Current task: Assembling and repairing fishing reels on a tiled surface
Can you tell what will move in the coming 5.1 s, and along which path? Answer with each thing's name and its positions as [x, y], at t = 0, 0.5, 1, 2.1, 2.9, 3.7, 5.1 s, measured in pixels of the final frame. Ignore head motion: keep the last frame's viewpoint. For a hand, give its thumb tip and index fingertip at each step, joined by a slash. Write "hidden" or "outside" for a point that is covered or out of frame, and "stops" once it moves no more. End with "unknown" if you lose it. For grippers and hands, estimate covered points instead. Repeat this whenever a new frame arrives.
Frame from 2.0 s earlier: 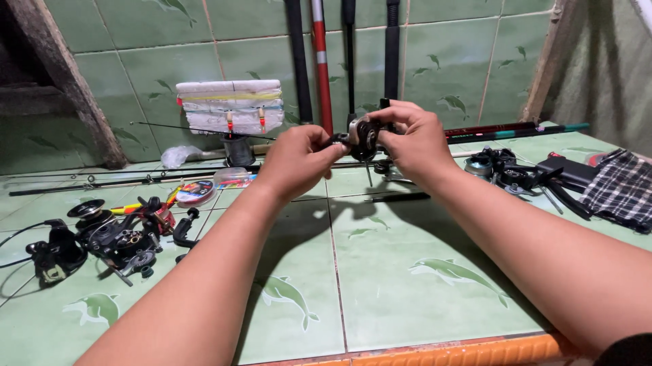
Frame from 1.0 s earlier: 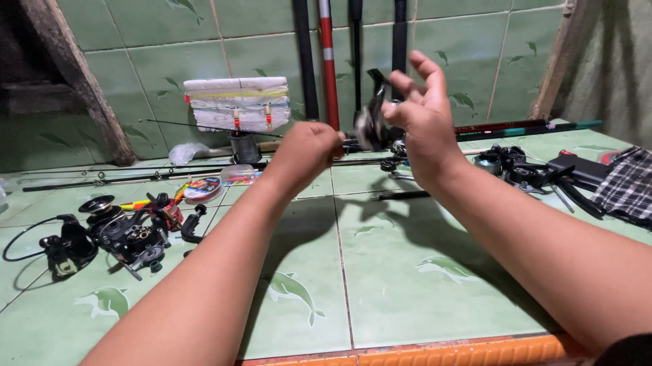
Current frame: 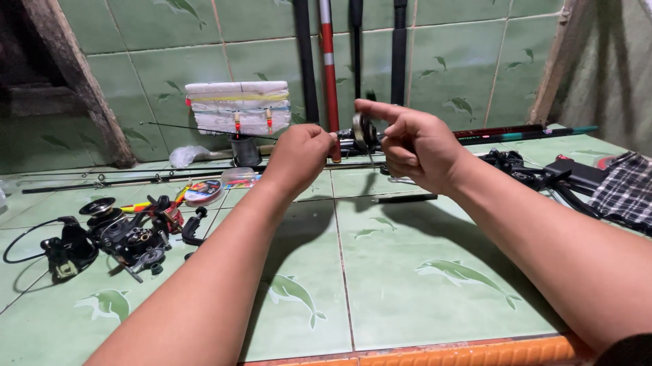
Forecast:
black spinning reel body with crank handle: [364, 134] [361, 128] [362, 135] [352, 130] [347, 135] [340, 133] [319, 126]
left hand: [333, 138]/[337, 156] [333, 136]/[333, 154] [329, 145]/[335, 160] [324, 137]/[324, 149] [321, 141]/[324, 155] [313, 138]/[310, 153] [298, 131]/[300, 145]
right hand: [395, 130]/[357, 104] [388, 138]/[361, 103] [385, 142]/[358, 111] [389, 145]/[367, 123] [402, 121]/[383, 92] [406, 128]/[394, 122] [405, 132]/[394, 126]

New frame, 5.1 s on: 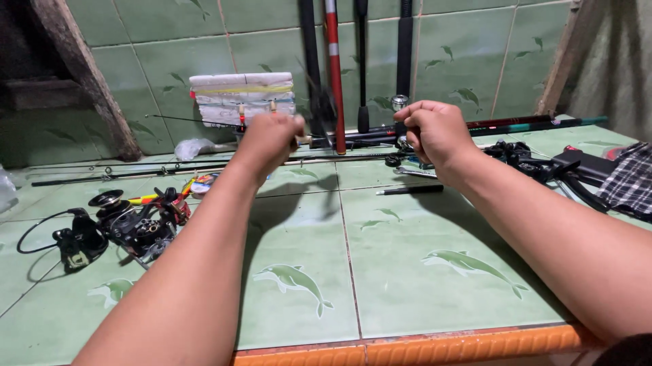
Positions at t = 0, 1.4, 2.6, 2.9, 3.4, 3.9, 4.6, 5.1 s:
black spinning reel body with crank handle: [322, 114] [304, 76] [352, 120] [363, 120] [272, 74] [79, 106] [72, 186] [78, 199]
left hand: [300, 119]/[302, 134] [290, 96]/[301, 112] [328, 124]/[330, 140] [333, 123]/[332, 140] [230, 83]/[242, 100] outside/[13, 131] [10, 229]/[10, 214] [20, 238]/[26, 221]
right hand: [410, 119]/[399, 114] [407, 119]/[395, 114] [347, 131]/[356, 111] [350, 132]/[355, 130] [281, 124]/[280, 105] [120, 149]/[107, 128] [104, 201]/[92, 189] [113, 199]/[91, 189]

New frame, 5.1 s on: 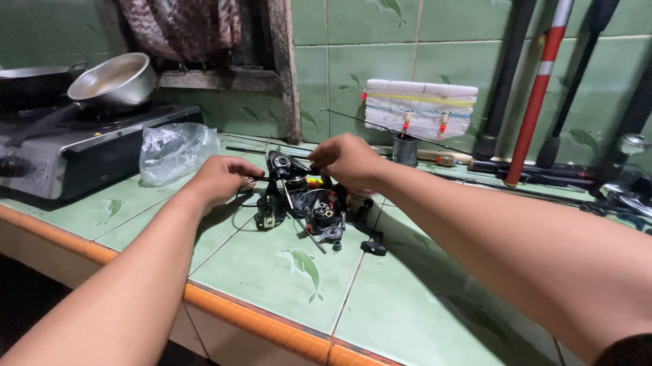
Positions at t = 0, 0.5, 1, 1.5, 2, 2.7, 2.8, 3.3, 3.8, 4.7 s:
black spinning reel body with crank handle: [282, 167] [293, 158] stops
left hand: [254, 184]/[260, 173] [252, 172]/[259, 162] [300, 143]/[283, 133] [416, 110]/[405, 98] [538, 183]/[541, 184] [537, 206]/[546, 206] [539, 207]/[546, 206] stops
right hand: [319, 174]/[307, 162] [366, 167]/[356, 158] [388, 158]/[379, 146] [500, 137]/[492, 128] [563, 195]/[557, 193] [561, 214]/[552, 213] stops

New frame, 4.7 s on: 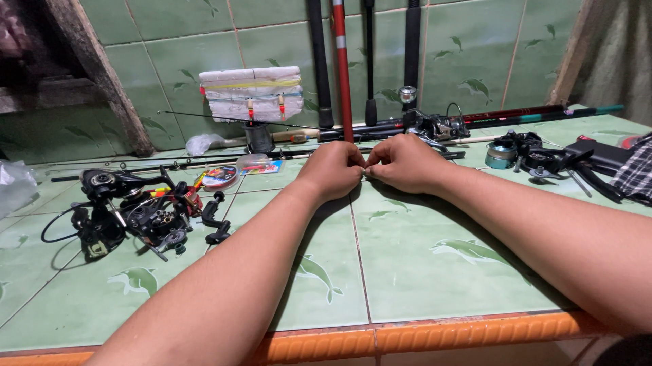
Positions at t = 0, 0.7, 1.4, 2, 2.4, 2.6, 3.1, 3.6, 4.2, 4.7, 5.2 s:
left hand: [358, 171]/[363, 169] [357, 172]/[363, 170] [358, 172]/[364, 169] [359, 173]/[364, 170] [358, 172]/[364, 169] [358, 171]/[364, 170] [358, 172]/[364, 170] [358, 174]/[362, 171] [223, 147]/[221, 150] [176, 209]/[168, 209] [166, 207]/[152, 212]
right hand: [373, 173]/[368, 172] [373, 173]/[369, 172] [374, 172]/[369, 172] [374, 173]/[370, 172] [374, 173]/[370, 172] [373, 173]/[369, 172] [373, 172]/[370, 170] [373, 173]/[369, 172] [289, 158]/[284, 159] [205, 203]/[197, 204] [206, 200]/[202, 204]

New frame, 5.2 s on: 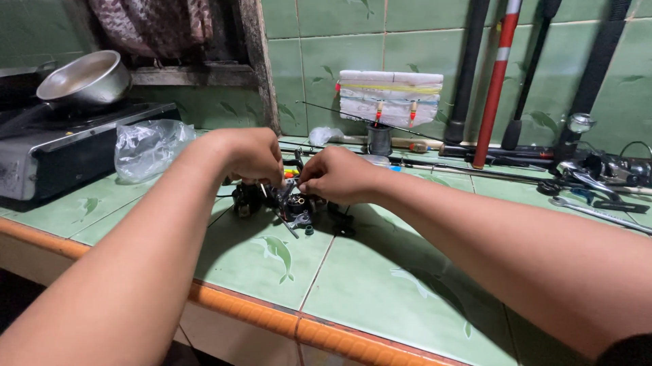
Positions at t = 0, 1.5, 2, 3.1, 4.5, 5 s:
left hand: [275, 186]/[265, 187] [290, 190]/[288, 188] [297, 187]/[295, 185] [298, 202]/[296, 197] [515, 220]/[518, 213] [520, 197]/[520, 189]
right hand: [307, 189]/[303, 191] [326, 209]/[317, 204] [334, 201]/[324, 196] [330, 205]/[329, 202] [571, 222]/[574, 219] [566, 207]/[579, 203]

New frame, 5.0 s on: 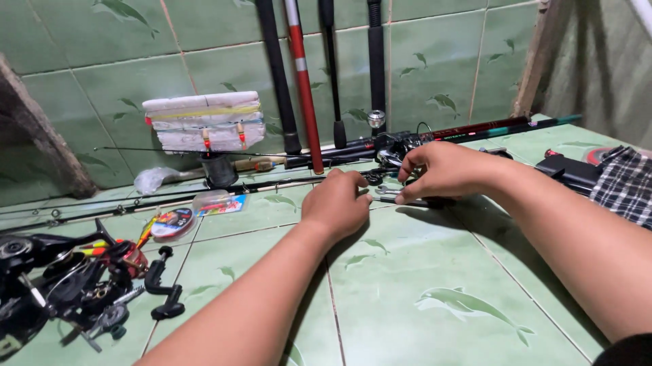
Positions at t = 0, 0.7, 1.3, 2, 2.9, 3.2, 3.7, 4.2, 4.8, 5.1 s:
small round black drag knob: [373, 178] [366, 184] [380, 164] [373, 152] [375, 147] [374, 146] [370, 153] [362, 154] [173, 167] outside
left hand: [367, 199]/[365, 189] [356, 197]/[351, 179] [358, 179]/[361, 161] [376, 165]/[368, 145] [374, 157]/[367, 141] [368, 155]/[367, 141] [375, 163]/[372, 140] [366, 170]/[363, 148] [166, 168]/[176, 154] outside
right hand: [401, 198]/[409, 189] [381, 192]/[376, 180] [381, 164]/[381, 156] [379, 149]/[376, 142] [387, 148]/[387, 140] [378, 151]/[379, 143] [375, 151]/[377, 157] [365, 156]/[365, 154] [179, 166]/[184, 163] [15, 262]/[3, 254]

